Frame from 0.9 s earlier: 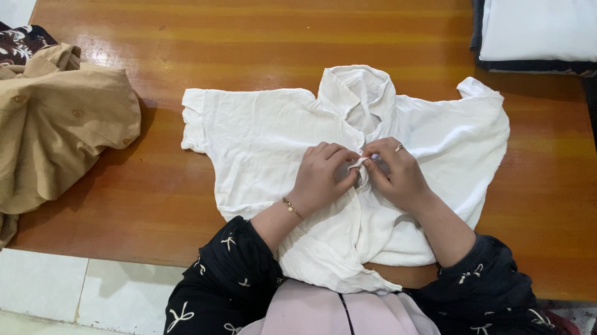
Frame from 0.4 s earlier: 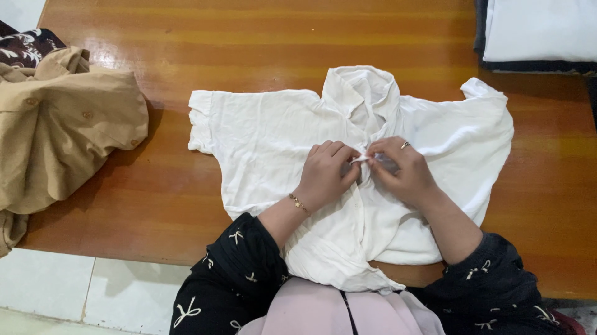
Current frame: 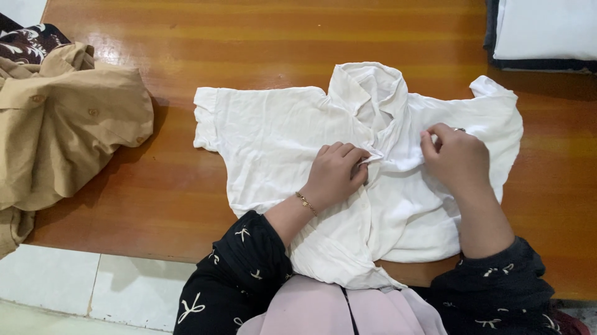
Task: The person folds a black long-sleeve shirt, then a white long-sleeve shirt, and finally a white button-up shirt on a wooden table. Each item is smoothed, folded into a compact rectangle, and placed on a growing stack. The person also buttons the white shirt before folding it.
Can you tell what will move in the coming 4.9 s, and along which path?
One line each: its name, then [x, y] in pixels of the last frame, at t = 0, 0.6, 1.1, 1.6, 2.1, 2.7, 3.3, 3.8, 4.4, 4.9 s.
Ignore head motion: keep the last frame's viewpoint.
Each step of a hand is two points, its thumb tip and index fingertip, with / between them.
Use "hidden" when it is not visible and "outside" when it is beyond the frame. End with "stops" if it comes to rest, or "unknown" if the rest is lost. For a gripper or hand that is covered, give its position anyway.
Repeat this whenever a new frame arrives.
white button-up shirt: [371, 169] [370, 172] [357, 164] [300, 152] stops
left hand: [363, 165]/[366, 158] [363, 165]/[364, 159] [348, 157]/[351, 145] [283, 141]/[286, 131] [282, 143]/[279, 135] [288, 147]/[285, 138] [290, 150]/[288, 141] [288, 150]/[287, 140] [288, 149]/[286, 137] [288, 151]/[277, 151]
right hand: [425, 136]/[429, 140] [396, 160]/[396, 155] [354, 164]/[358, 151] [300, 159]/[296, 135] [297, 158]/[292, 136] [292, 154]/[294, 147] [294, 157]/[293, 147] [295, 158]/[292, 147] [303, 156]/[294, 139] [310, 158]/[292, 135]

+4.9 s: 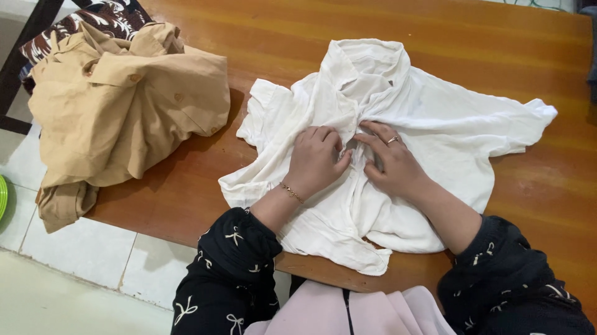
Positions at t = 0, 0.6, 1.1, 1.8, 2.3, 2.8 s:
white button-up shirt: [356, 151] [356, 151] [360, 150] [385, 157] stops
left hand: [347, 152]/[336, 151] [345, 151]/[337, 153] [358, 143]/[354, 141] [359, 135]/[346, 110] [358, 132]/[348, 105] [382, 162]/[380, 130]
right hand: [369, 163]/[355, 137] [369, 164]/[354, 148] [367, 162]/[361, 138] [414, 161]/[437, 115] [431, 141]/[447, 110] [432, 138]/[448, 108]

